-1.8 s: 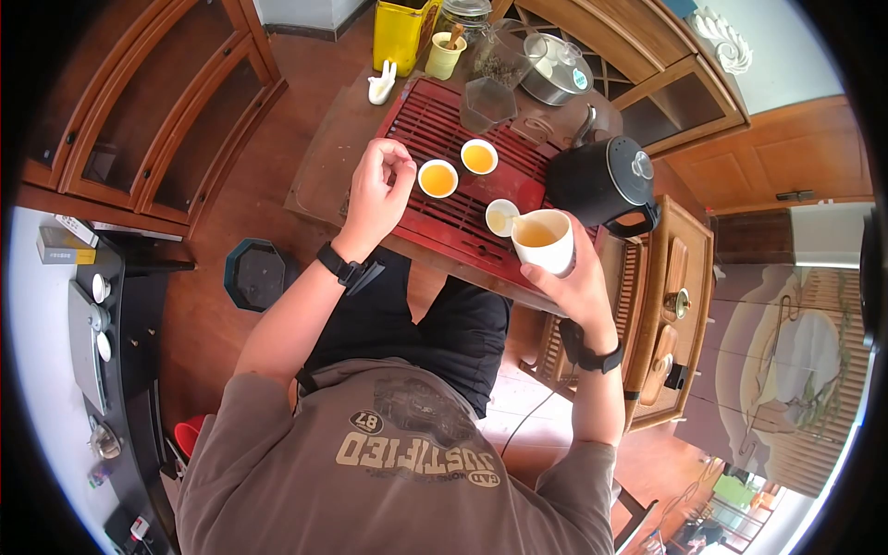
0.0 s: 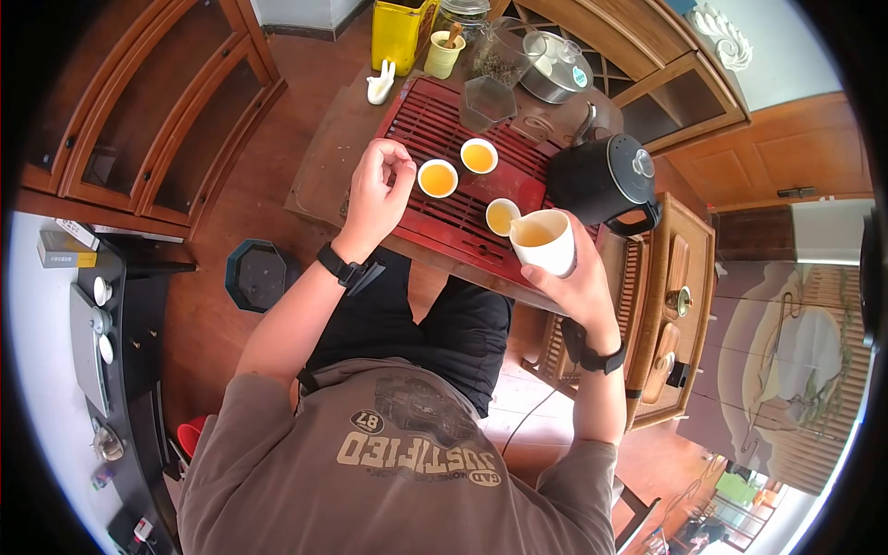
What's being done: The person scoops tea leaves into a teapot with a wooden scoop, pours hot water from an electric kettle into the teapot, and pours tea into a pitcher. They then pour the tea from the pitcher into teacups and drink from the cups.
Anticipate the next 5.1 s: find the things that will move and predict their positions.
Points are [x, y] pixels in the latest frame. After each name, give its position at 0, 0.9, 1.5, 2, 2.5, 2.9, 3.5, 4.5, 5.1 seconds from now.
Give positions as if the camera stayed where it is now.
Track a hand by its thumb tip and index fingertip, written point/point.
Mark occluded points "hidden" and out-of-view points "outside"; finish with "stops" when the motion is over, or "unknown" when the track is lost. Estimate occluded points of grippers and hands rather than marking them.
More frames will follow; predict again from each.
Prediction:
white-lined ceramic tea pitcher: [544, 241] [553, 237] [558, 232] [557, 231] [569, 236] [564, 242] stops
small white-lined teacup: [502, 216] [502, 216] [502, 216] [502, 216] [502, 216] [502, 216] [502, 216] [534, 267] [565, 415]
left hand: [410, 164]/[404, 158] [411, 165]/[405, 159] [411, 165]/[406, 160] [411, 165]/[406, 160] [411, 165]/[406, 161] [415, 168]/[409, 165] [508, 246]/[518, 209] [521, 301]/[581, 228] [553, 461]/[619, 420]
right hand: [526, 271]/[552, 217] [536, 265]/[564, 209] [540, 263]/[570, 201] [540, 263]/[572, 200] [542, 251]/[588, 226] [534, 250]/[584, 233] stops

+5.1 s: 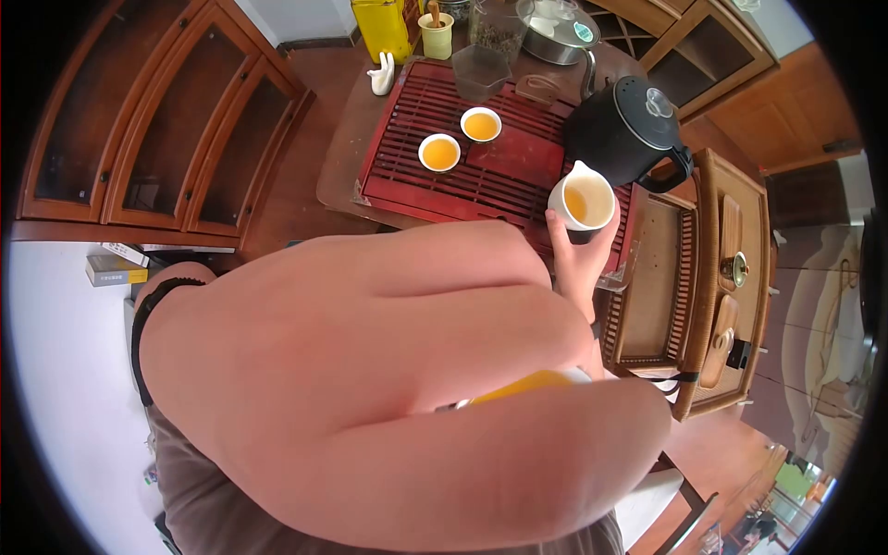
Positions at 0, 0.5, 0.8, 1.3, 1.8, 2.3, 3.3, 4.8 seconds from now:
small white-lined teacup: [520, 391] [504, 320] [505, 216] [523, 171] stops
left hand: [492, 450]/[568, 403] [480, 368]/[555, 283] [500, 249]/[521, 190] [529, 194]/[532, 155] [535, 185]/[536, 148] [517, 208]/[517, 171] [437, 146]/[426, 130] [451, 174]/[426, 129]

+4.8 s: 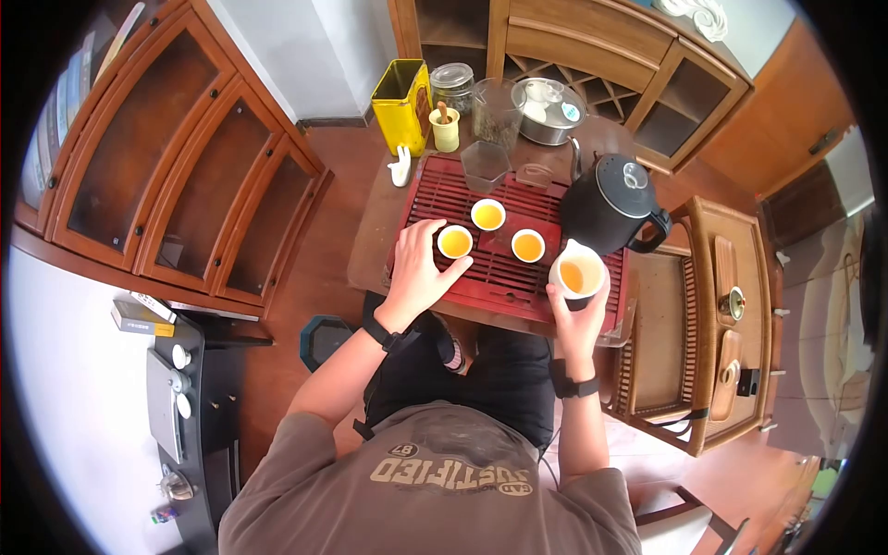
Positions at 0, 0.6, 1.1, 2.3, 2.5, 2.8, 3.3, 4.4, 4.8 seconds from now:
small white-lined teacup: [455, 243] [454, 239] [448, 229] [447, 229] [447, 229] [445, 229] [442, 215] [465, 144] [476, 146]
left hand: [466, 260]/[443, 222] [465, 259]/[450, 226] [459, 249]/[442, 216] [445, 236]/[433, 217] [451, 240]/[436, 217] [458, 246]/[440, 216] [454, 233]/[438, 203] [470, 161]/[463, 127] [474, 164]/[479, 130]

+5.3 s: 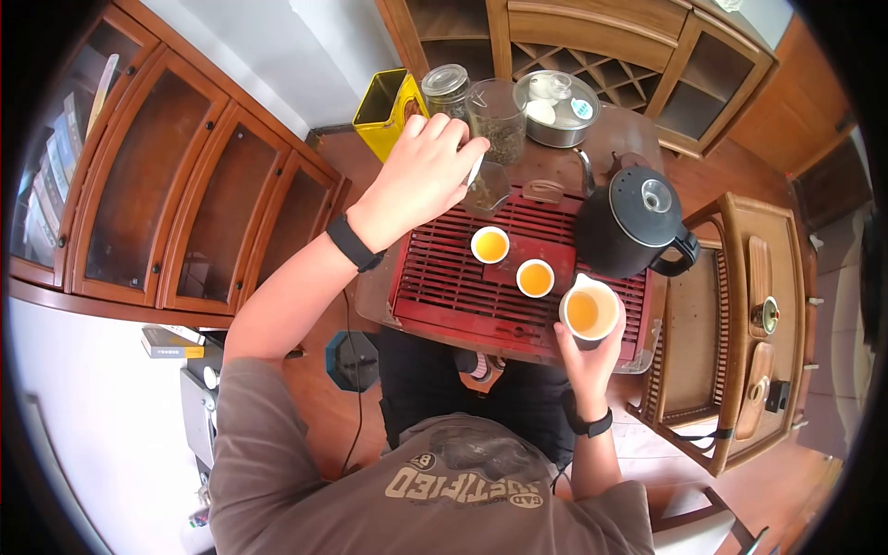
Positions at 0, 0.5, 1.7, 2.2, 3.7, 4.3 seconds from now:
small white-lined teacup: [473, 169] [472, 170] hidden hidden [437, 258] [437, 258]
small white-lined teacup: [490, 246] [490, 246] [490, 246] [491, 244] [469, 164] [466, 151]
left hand: [460, 181]/[481, 147] [472, 193]/[474, 153] [479, 278]/[455, 238] [494, 265]/[474, 241] [465, 192]/[467, 148] [474, 183]/[464, 140]

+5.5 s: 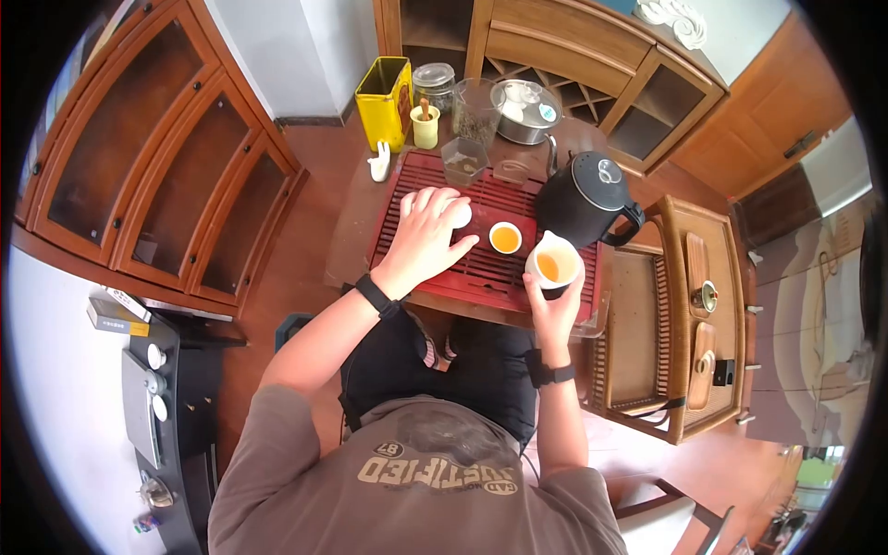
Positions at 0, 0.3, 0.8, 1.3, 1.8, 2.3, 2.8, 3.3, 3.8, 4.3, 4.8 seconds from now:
small white-lined teacup: [505, 237] [505, 237] [505, 238] [477, 184] [443, 141] [456, 142] [463, 144] [474, 144] [496, 229] [490, 224] [490, 224]
left hand: [471, 240]/[464, 200] [503, 255]/[492, 218] [507, 256]/[497, 225] [487, 201]/[466, 173] [457, 159]/[433, 133] [461, 157]/[451, 127] [455, 150]/[476, 127] [481, 165]/[476, 128] [493, 243]/[495, 215] [445, 226]/[434, 189] [423, 236]/[409, 202]

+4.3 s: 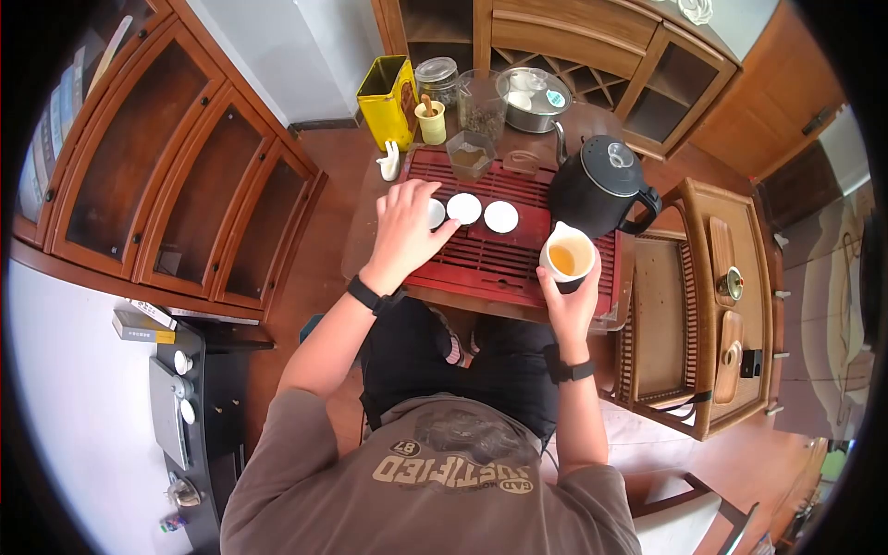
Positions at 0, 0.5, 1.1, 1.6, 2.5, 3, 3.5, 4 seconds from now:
white-lined ceramic tea pitcher: [568, 257] [567, 256] [567, 256] [567, 257] [567, 257] [570, 249] [571, 231] [535, 252]
small white-lined teacup: [433, 214] [419, 222] hidden hidden [423, 229] stops
left hand: [453, 222]/[439, 185] [432, 234]/[415, 200] [467, 231]/[461, 197] [455, 221]/[446, 187] [389, 229]/[377, 212] [370, 233]/[372, 229] [397, 223]/[396, 218] [402, 225]/[399, 220]
right hand: [542, 270]/[588, 243] [539, 269]/[587, 243] [539, 269]/[586, 243] [539, 270]/[587, 244] [540, 269]/[586, 243] [544, 268]/[586, 233] [548, 257]/[586, 213] [513, 276]/[555, 234]

